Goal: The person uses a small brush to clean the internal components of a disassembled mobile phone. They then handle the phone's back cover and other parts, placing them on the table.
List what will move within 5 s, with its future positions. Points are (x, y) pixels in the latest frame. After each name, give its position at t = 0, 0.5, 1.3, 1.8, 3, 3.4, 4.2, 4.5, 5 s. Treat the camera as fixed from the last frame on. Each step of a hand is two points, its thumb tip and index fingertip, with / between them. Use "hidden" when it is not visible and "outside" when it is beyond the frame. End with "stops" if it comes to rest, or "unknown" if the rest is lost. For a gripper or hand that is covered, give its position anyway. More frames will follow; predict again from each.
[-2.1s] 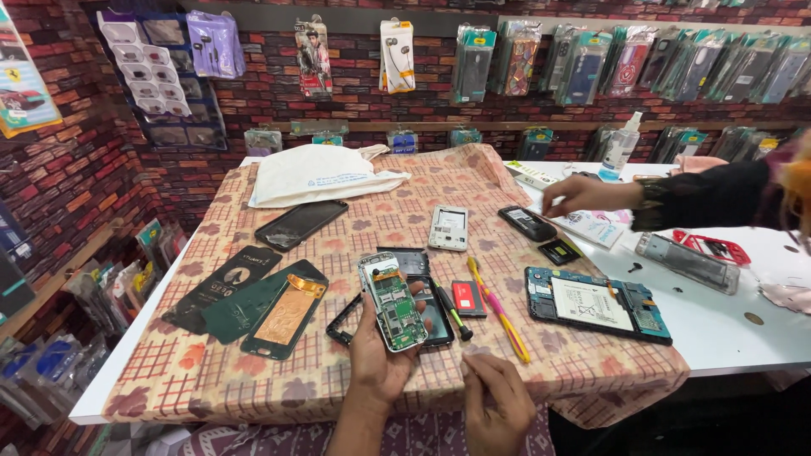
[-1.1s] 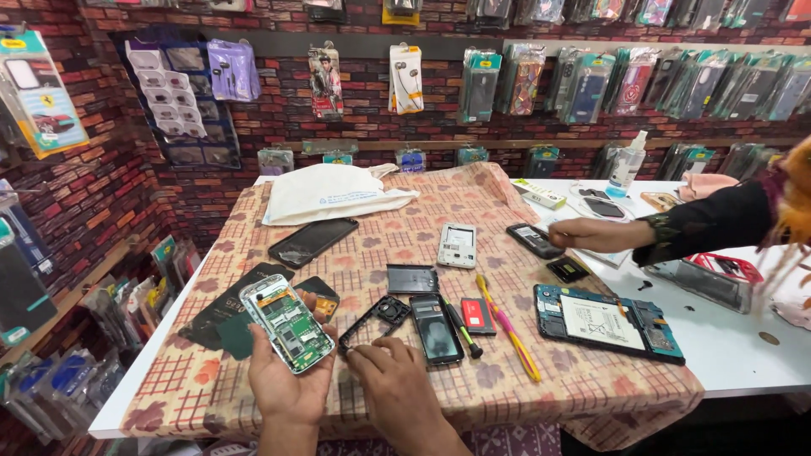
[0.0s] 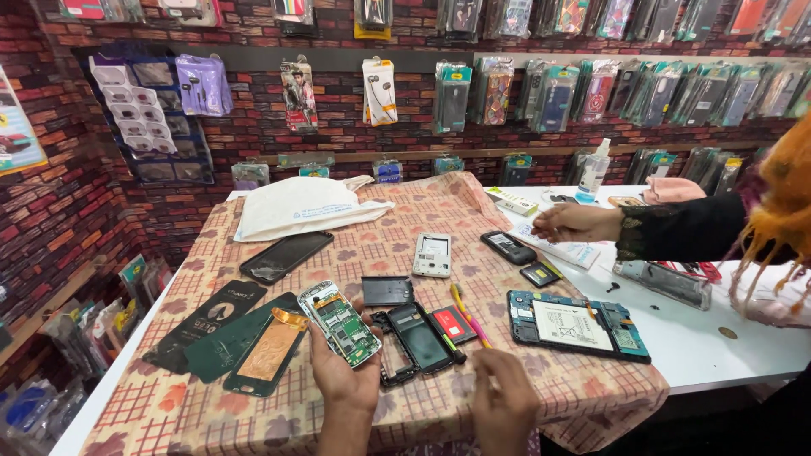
opened phone with green circuit board: (340, 324) (344, 331) (346, 332) (346, 335) (349, 335) (365, 330) (353, 333) stops
red phone battery: (452, 324) (452, 324) (449, 320) (470, 289) (458, 315) (421, 333) (449, 313) stops
left hand: (308, 325)/(337, 299) (313, 331)/(345, 306) (315, 333)/(345, 307) (315, 335)/(345, 308) (318, 332)/(349, 307) (334, 329)/(369, 305) (323, 331)/(354, 307) stops
right hand: (475, 362)/(475, 352) (483, 340)/(480, 331) (461, 339)/(423, 297) (503, 284)/(469, 269) (452, 339)/(470, 285) (419, 369)/(434, 318) (457, 335)/(442, 296) (473, 332)/(466, 304) (445, 383)/(458, 354)

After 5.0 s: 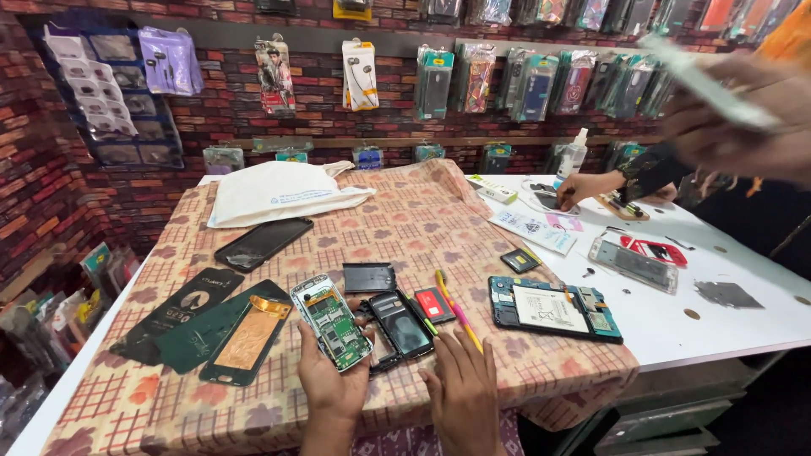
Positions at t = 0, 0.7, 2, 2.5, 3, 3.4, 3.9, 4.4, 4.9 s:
opened phone with green circuit board: (332, 323) (343, 320) (367, 322) (364, 321) (366, 322) (367, 322) (366, 322) (310, 323) (310, 325)
left hand: (299, 322)/(333, 295) (311, 319)/(347, 294) (369, 318)/(382, 307) (362, 317)/(373, 303) (364, 317)/(374, 303) (369, 318)/(379, 304) (367, 318)/(377, 307) (309, 319)/(313, 304) (309, 321)/(311, 305)
right hand: (425, 371)/(439, 341) (394, 381)/(394, 366) (387, 342)/(394, 345) (404, 334)/(398, 339) (392, 349)/(392, 345) (388, 349)/(390, 345) (389, 348)/(391, 343) (440, 344)/(438, 332) (393, 377)/(378, 357)

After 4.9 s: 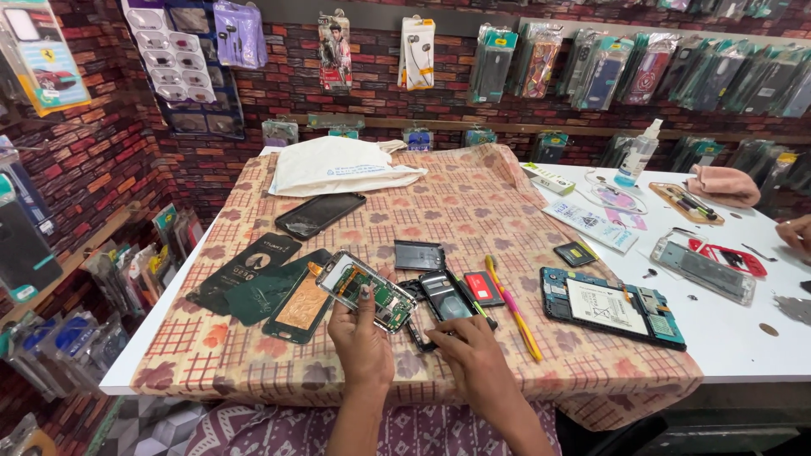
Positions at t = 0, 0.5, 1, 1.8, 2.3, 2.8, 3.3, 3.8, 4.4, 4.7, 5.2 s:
opened phone with green circuit board: (367, 293) (374, 292) (387, 293) (399, 295) (403, 297) (400, 296) (409, 301) (402, 299) (402, 299) (403, 299) (398, 295)
black plastic phone frame: (419, 318) (454, 293) (486, 291) (460, 319) (461, 313) (432, 293) (432, 297) (427, 294) (432, 291) (426, 295) (434, 296)
left hand: (367, 289)/(369, 274) (373, 287)/(377, 272) (388, 286)/(393, 274) (405, 290)/(412, 283) (408, 294)/(417, 288) (404, 291)/(410, 289) (419, 293)/(421, 299) (411, 292)/(420, 290) (409, 293)/(418, 288) (409, 294)/(418, 289) (400, 291)/(405, 286)
right hand: (444, 352)/(430, 331) (491, 316)/(488, 306) (533, 307)/(533, 300) (459, 293)/(460, 271) (466, 278)/(472, 259) (430, 261)/(441, 255) (428, 263)/(435, 253) (418, 309)/(443, 268) (422, 330)/(457, 289) (424, 334)/(465, 296) (440, 334)/(486, 295)

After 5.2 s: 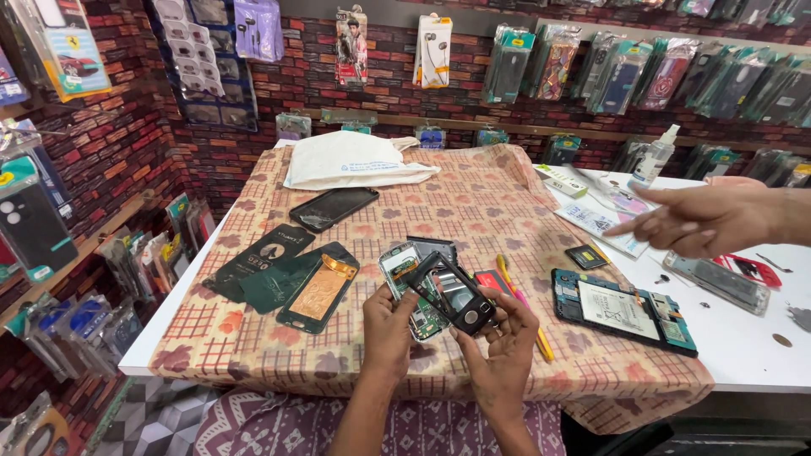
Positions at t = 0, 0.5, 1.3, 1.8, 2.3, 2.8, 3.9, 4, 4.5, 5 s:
opened phone with green circuit board: (413, 291) (415, 292) (425, 297) (455, 303) (469, 325) (473, 333) (442, 297) (442, 297) (438, 297) (433, 296)
black plastic phone frame: (451, 294) (452, 295) (494, 278) (527, 280) (583, 307) (578, 343) (460, 290) stops
left hand: (416, 288)/(420, 283) (418, 287)/(424, 284) (431, 292)/(440, 285) (439, 311)/(448, 284) (464, 333)/(473, 309) (467, 336)/(478, 317) (441, 292)/(450, 291) stops
right hand: (455, 332)/(504, 295) (459, 333)/(503, 294) (495, 319)/(516, 283) (542, 314)/(554, 278) (592, 331)/(610, 296) (611, 331)/(623, 311) (462, 257)/(469, 239) (465, 255)/(473, 245) (463, 255)/(471, 250) (438, 313)/(463, 273)

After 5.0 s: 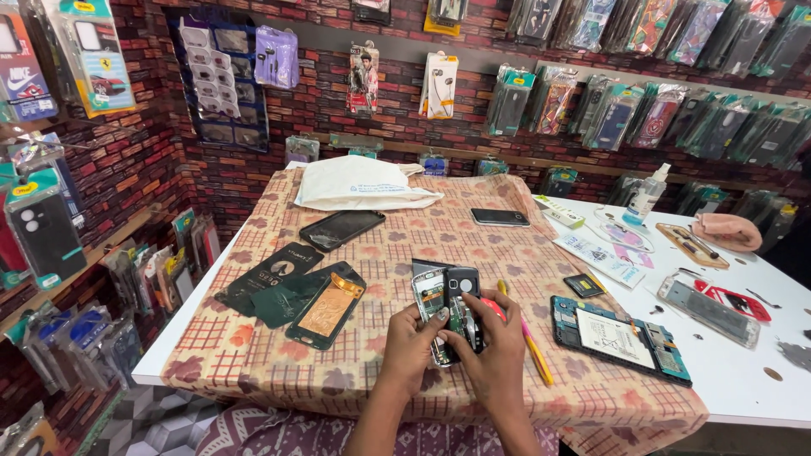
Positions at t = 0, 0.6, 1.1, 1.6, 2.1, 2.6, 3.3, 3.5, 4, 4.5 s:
black plastic phone frame: (465, 312) (450, 312) (451, 308) (439, 309) (438, 306) (427, 307) (439, 312) stops
left hand: (447, 311)/(452, 310) (440, 313)/(448, 312) (430, 305)/(442, 306) (399, 293)/(434, 301) (431, 303)/(441, 304) (415, 295)/(427, 302) (407, 300)/(403, 276) (408, 299)/(418, 279) (402, 301)/(410, 293) (406, 302)/(410, 292)
right hand: (443, 333)/(468, 295) (442, 338)/(463, 300) (442, 330)/(457, 296) (434, 330)/(442, 293) (435, 332)/(442, 297) (436, 354)/(443, 317) (459, 352)/(453, 326) (462, 355)/(454, 331) (471, 347)/(473, 317) (471, 350)/(468, 327)

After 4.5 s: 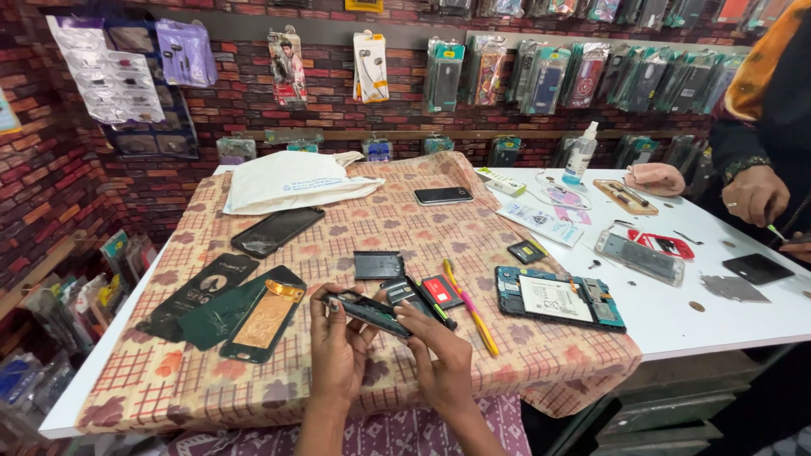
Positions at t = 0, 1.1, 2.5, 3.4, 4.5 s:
opened phone with green circuit board: (370, 317) (354, 315) (331, 316) (346, 320) (383, 322)
black plastic phone frame: (374, 309) (360, 310) (337, 309) (350, 315) (385, 317)
opened teal tablet with white battery: (558, 299) (558, 299) (426, 295) (393, 314) (393, 314)
left hand: (336, 301)/(341, 290) (336, 304)/(323, 293) (302, 315)/(288, 299) (325, 309)/(311, 290) (331, 313)/(352, 302)
right hand: (408, 339)/(401, 317) (548, 280)/(564, 261) (464, 268)/(462, 250) (383, 344)/(382, 310) (425, 335)/(415, 317)

